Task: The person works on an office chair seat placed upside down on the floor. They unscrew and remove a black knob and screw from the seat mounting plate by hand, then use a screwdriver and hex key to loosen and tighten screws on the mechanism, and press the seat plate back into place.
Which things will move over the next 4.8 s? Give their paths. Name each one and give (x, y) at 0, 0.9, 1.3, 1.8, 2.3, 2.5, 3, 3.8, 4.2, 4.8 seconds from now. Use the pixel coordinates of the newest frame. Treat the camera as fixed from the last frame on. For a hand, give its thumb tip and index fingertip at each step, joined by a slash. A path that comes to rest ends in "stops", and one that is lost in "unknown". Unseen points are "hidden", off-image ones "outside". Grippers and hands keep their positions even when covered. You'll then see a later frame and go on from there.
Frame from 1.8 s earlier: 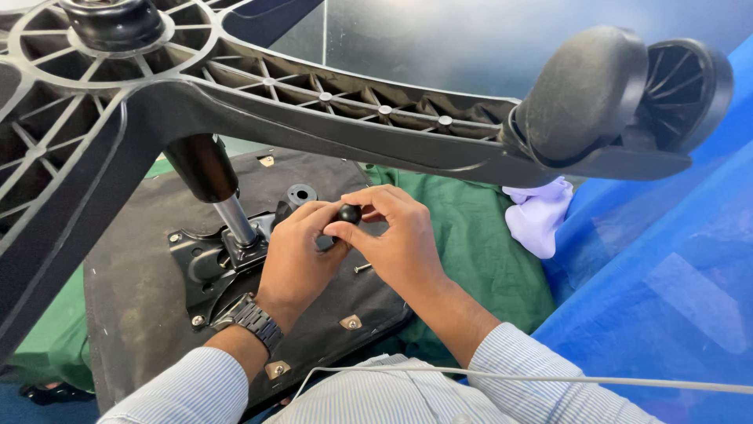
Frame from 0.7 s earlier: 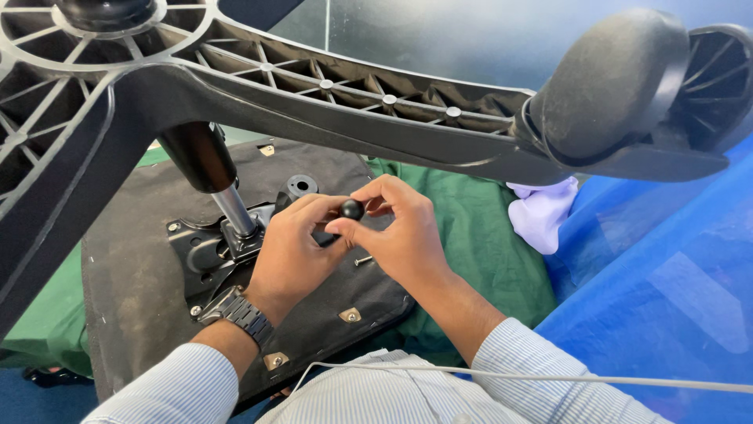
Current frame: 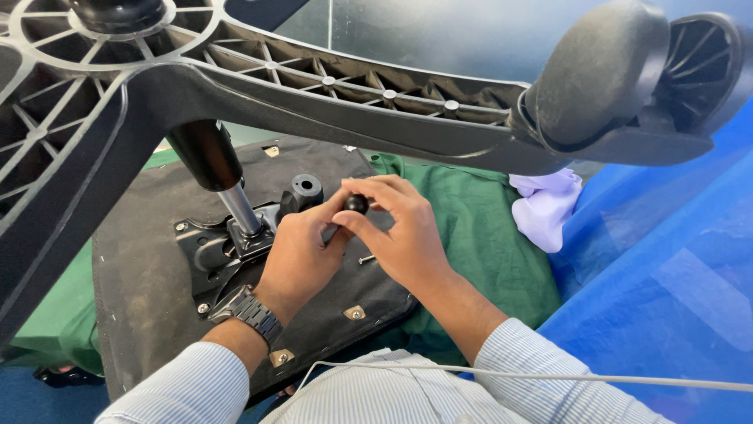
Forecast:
left hand: (351, 231)/(352, 180) (358, 235)/(345, 171) (346, 228)/(354, 192) (347, 232)/(350, 195) (352, 235)/(352, 203) (348, 228)/(351, 195) (346, 228)/(347, 183) (346, 230)/(346, 177) (350, 235)/(355, 195) (349, 236)/(355, 197)
right hand: (339, 219)/(345, 184) (336, 223)/(349, 190) (344, 221)/(348, 184) (334, 230)/(351, 199) (331, 229)/(354, 204) (340, 226)/(336, 190) (335, 229)/(344, 186) (342, 220)/(345, 193) (343, 226)/(340, 185) (346, 225)/(345, 185)

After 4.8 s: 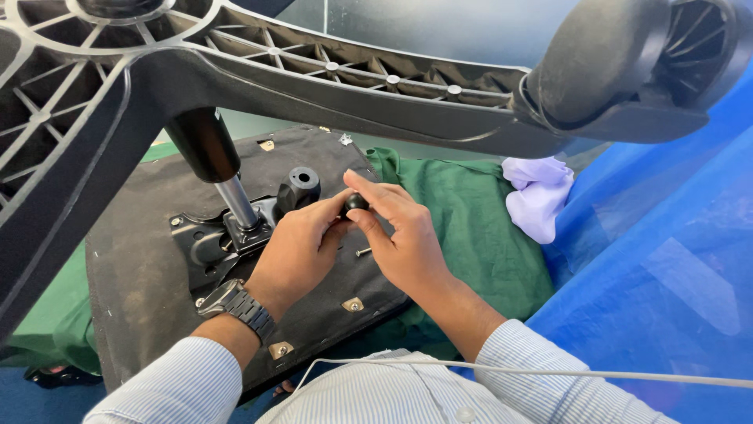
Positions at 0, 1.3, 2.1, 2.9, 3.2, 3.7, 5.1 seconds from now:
left hand: (349, 227)/(355, 188) (352, 231)/(357, 187) (352, 236)/(356, 199) (349, 229)/(351, 176) (358, 236)/(357, 196) (363, 241)/(349, 170) (347, 236)/(349, 183)
right hand: (347, 215)/(346, 175) (341, 222)/(343, 191) (341, 227)/(367, 205) (346, 223)/(346, 190) (335, 231)/(361, 205) (340, 221)/(354, 189) (341, 229)/(354, 192)

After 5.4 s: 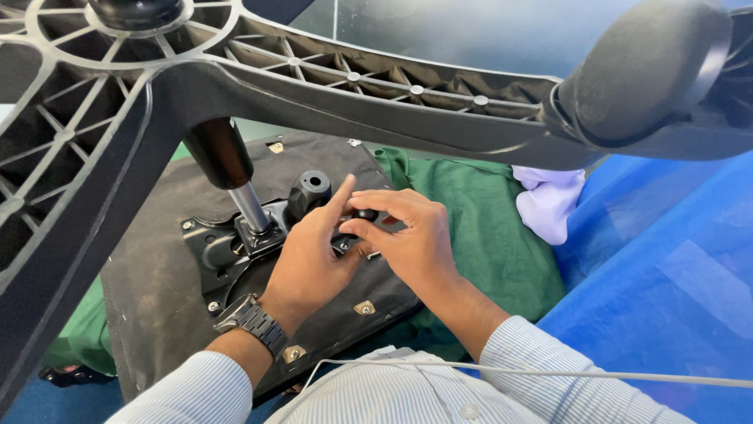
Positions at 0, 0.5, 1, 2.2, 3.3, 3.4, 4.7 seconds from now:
left hand: (367, 246)/(351, 175) (361, 239)/(358, 183) (371, 238)/(371, 208) (378, 235)/(372, 204) (346, 271)/(345, 243) stops
right hand: (350, 227)/(355, 203) (354, 226)/(356, 195) (353, 232)/(358, 196) (366, 230)/(374, 197) (374, 212)/(389, 188) (373, 213)/(388, 190) (366, 220)/(376, 172)

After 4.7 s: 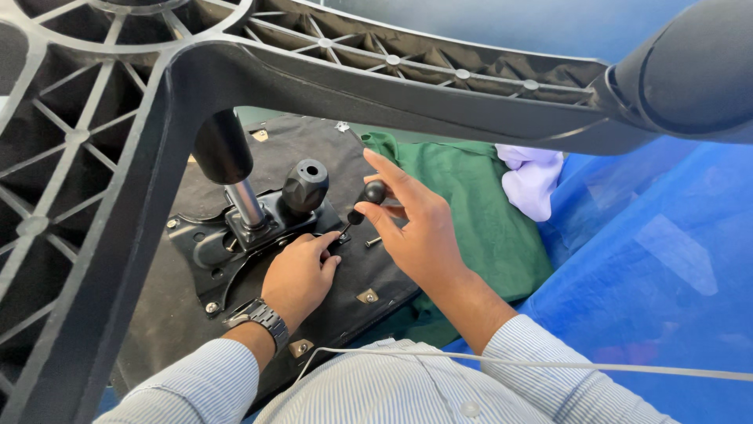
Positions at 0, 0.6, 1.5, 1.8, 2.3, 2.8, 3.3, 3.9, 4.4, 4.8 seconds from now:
black-handled screwdriver: (362, 205) (374, 202) (443, 219) (451, 227) stops
silver screw: (373, 241) (373, 241) (375, 247) (388, 252) (429, 266) stops
left hand: (337, 261)/(338, 234) (336, 262)/(335, 231) (361, 260)/(360, 238) (365, 253)/(365, 245) (393, 258)/(389, 257) (398, 262)/(392, 258) (405, 270)/(401, 255) stops
right hand: (360, 210)/(368, 159) (373, 202)/(383, 170) (456, 205)/(461, 182) (461, 214)/(465, 190) (466, 214)/(468, 191) (461, 220)/(466, 196) (462, 220)/(466, 196) (465, 218)/(467, 195) (461, 220)/(462, 197) (461, 221)/(462, 200)

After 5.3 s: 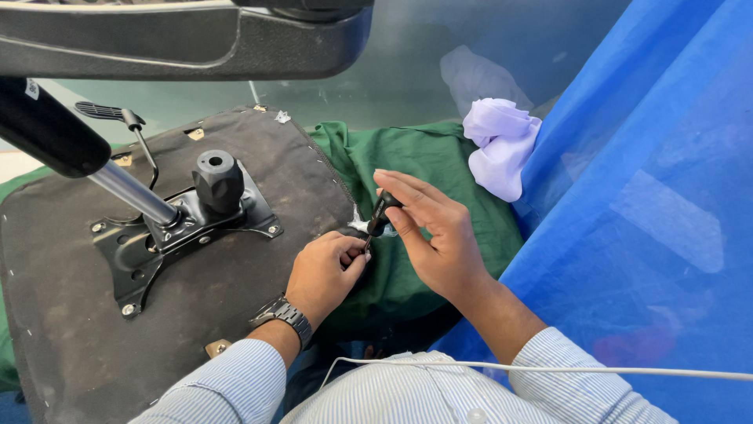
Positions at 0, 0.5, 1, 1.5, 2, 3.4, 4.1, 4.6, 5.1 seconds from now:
black-handled screwdriver: (380, 216) (382, 220) (380, 223) (378, 216) (376, 224) (379, 223) (375, 223) (378, 232) (378, 236)
right hand: (389, 213)/(379, 176) (380, 221)/(378, 184) (374, 228)/(371, 196) (385, 225)/(378, 188) (381, 220)/(369, 189) (368, 233)/(362, 201) (376, 231)/(366, 200) (372, 244)/(365, 211) (374, 249)/(368, 221)

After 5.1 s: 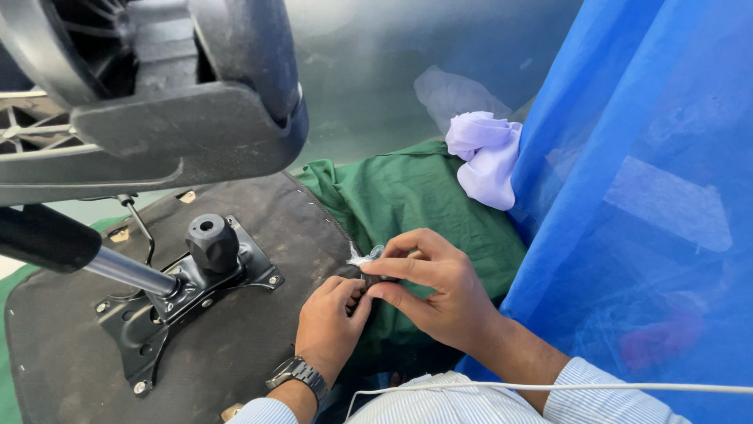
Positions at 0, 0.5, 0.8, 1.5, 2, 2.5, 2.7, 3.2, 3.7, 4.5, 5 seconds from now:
black-handled screwdriver: (376, 278) (397, 253) (414, 250) (410, 258) (407, 261) (402, 267) (402, 267) (397, 272) (388, 277) (381, 281) (378, 275)
right hand: (375, 291)/(365, 264) (404, 263)/(399, 218) (419, 257)/(415, 222) (415, 265)/(412, 230) (413, 268)/(409, 235) (409, 276)/(404, 240) (409, 275)/(404, 240) (406, 280)/(398, 246) (402, 285)/(384, 253) (384, 303)/(377, 262) (388, 290)/(374, 253)

